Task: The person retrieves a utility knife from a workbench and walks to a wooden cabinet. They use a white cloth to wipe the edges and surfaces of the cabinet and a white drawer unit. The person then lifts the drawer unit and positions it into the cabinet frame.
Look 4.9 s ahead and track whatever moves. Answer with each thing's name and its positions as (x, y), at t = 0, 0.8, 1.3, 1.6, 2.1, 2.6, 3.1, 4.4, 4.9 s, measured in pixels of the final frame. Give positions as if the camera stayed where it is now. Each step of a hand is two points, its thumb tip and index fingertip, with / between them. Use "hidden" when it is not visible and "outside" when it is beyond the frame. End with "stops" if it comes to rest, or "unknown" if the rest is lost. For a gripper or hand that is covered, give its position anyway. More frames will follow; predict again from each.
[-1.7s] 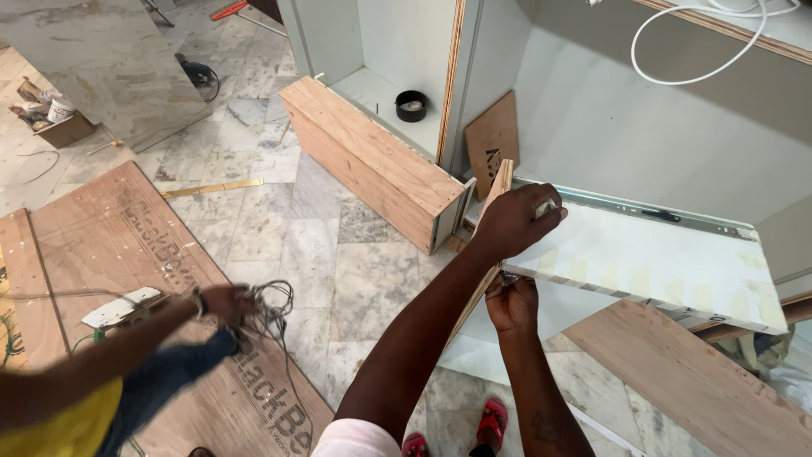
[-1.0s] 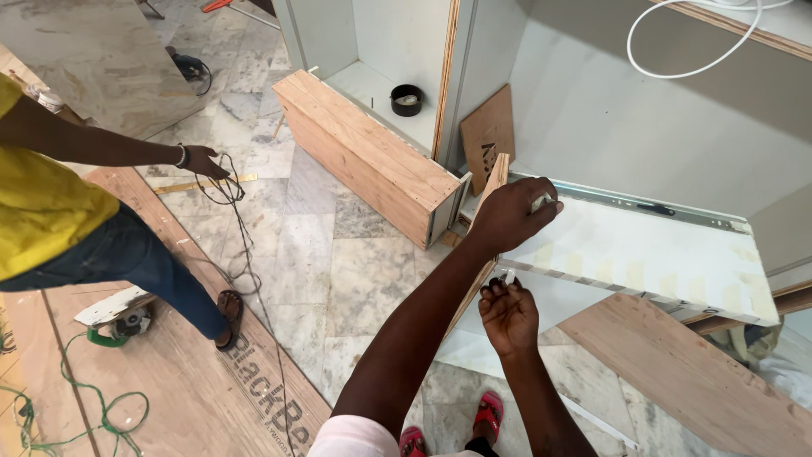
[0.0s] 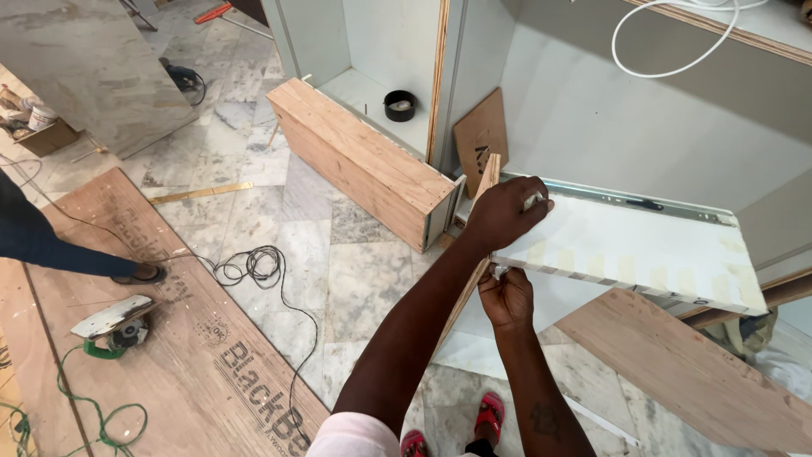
strip of masking tape: (499, 270) (498, 270) (490, 281) (500, 268) (500, 269) (498, 271) (501, 271) (549, 203) hidden
left hand: (553, 204)/(543, 200) (551, 205)/(540, 201) (553, 208)/(542, 203) (550, 206)/(539, 201) (552, 206)/(540, 201) (549, 207)/(539, 201) (551, 208)/(541, 202) (553, 223)/(553, 199) (538, 214)/(552, 174)
right hand: (506, 266)/(508, 253) (509, 262)/(498, 259) (506, 283)/(500, 280) (516, 269)/(509, 269) (508, 274)/(504, 270) (501, 272)/(504, 270) (505, 274)/(504, 272) (549, 207)/(556, 203) (561, 207)/(560, 196)

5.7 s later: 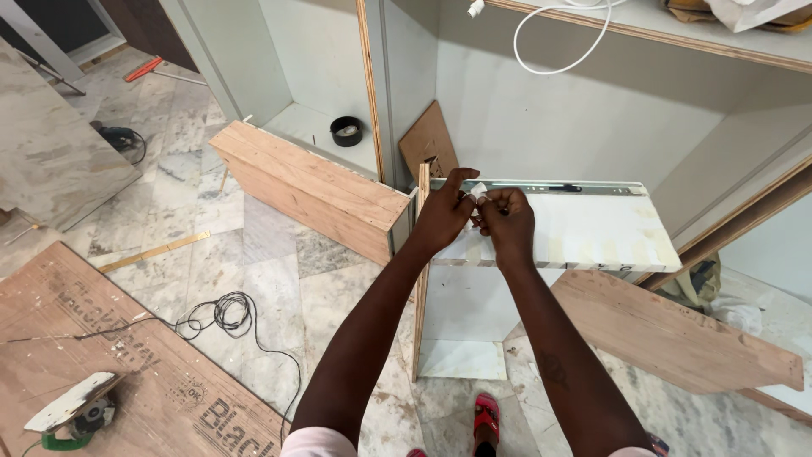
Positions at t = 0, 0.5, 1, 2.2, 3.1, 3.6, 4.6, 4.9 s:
crumpled wad of masking tape: (477, 194) (472, 202) (458, 205) (456, 203) (458, 205) (459, 208) (472, 210) (463, 206)
strip of masking tape: (473, 253) (473, 253) (473, 253) (473, 253) (483, 257) (465, 281) (487, 203) hidden
left hand: (469, 199)/(472, 178) (485, 214)/(475, 189) (487, 209)/(469, 200) (483, 199)/(469, 203) (482, 200)/(472, 204) (483, 205)/(471, 210) (491, 224)/(491, 169) (482, 203)/(468, 209)
right hand: (482, 198)/(485, 199) (481, 209)/(478, 202) (499, 226)/(491, 221) (498, 240)/(481, 233) (487, 254)/(488, 254) (469, 316)/(466, 309) (488, 198)/(498, 193) (528, 232)/(515, 230)

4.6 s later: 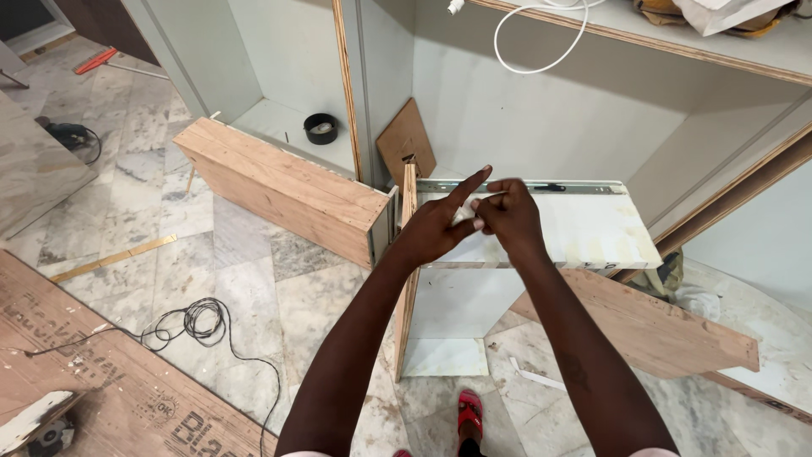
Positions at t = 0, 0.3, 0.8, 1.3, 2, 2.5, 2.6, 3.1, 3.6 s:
strip of masking tape: hidden (490, 251) (490, 251) (490, 251) (494, 247) (500, 262) (493, 271) (489, 246) (484, 219)
left hand: (485, 227)/(483, 172) (474, 206)/(460, 212) (479, 223)/(465, 197) (490, 220)/(473, 204) (486, 215)/(469, 198) (475, 213)/(472, 190) (474, 213)/(478, 199) (476, 220)/(477, 187) (481, 216)/(481, 212)
right hand: (478, 200)/(489, 195) (518, 234)/(506, 232) (507, 248)/(501, 247) (507, 246)/(502, 243) (497, 242)/(503, 241) (506, 273)/(507, 267) (500, 286)/(500, 279) (469, 297)/(465, 279) (490, 220)/(498, 218)

